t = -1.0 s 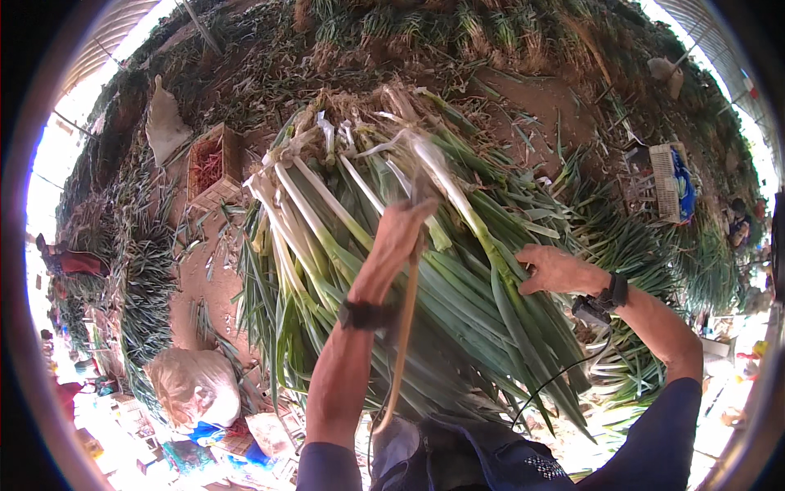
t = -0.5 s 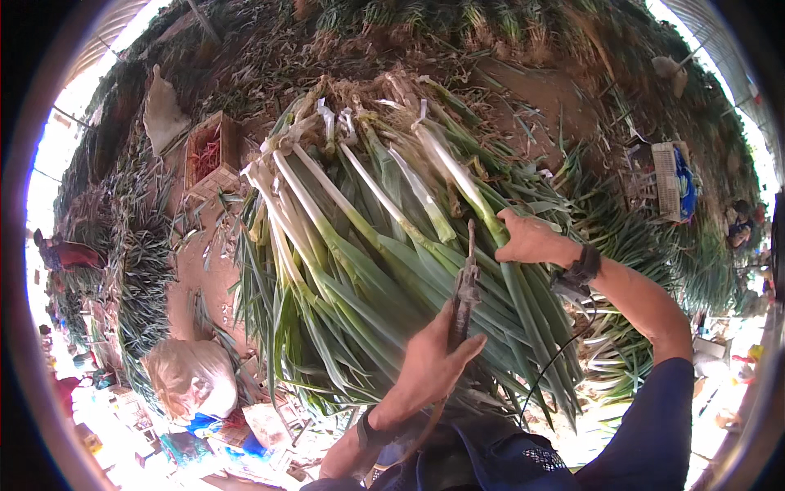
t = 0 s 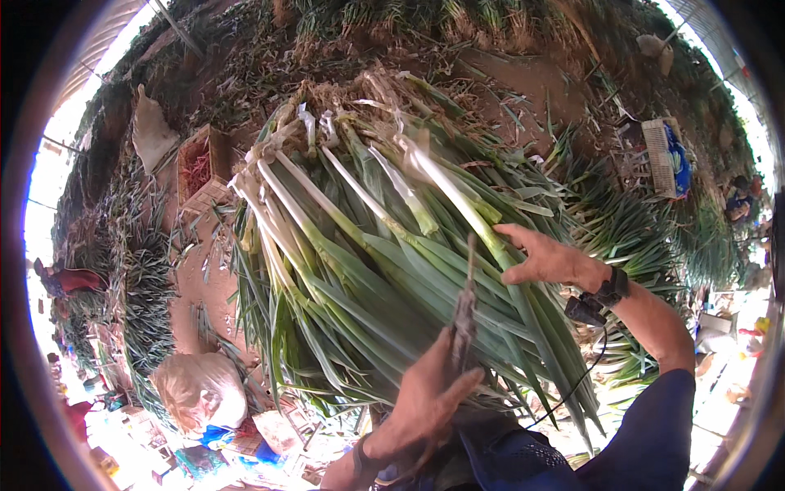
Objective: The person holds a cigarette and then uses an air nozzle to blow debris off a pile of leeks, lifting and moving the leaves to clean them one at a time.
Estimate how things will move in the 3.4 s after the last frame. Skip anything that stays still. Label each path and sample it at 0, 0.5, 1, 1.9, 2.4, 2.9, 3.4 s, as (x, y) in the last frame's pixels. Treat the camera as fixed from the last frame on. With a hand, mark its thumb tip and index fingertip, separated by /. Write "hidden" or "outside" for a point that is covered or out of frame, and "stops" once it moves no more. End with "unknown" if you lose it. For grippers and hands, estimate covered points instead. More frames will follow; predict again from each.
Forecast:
air nozzle with hose: (464, 317) (405, 208) (366, 266) (263, 265) (265, 253) (251, 272) (262, 233)
long leek with white stalk: (498, 249) (488, 258) (452, 187) (393, 221) (329, 223) (329, 223) hidden
left hand: (475, 368)/(455, 324) (424, 224)/(414, 235) (388, 318)/(364, 264) (279, 282)/(263, 261) (281, 264)/(269, 256) (266, 290)/(247, 275) (278, 250)/(259, 243)
right hand: (503, 276)/(496, 227) (495, 302)/(495, 240) (447, 223)/(456, 153) (390, 231)/(399, 207) (283, 252)/(278, 236) (300, 281)/(306, 267) (304, 275)/(307, 262)

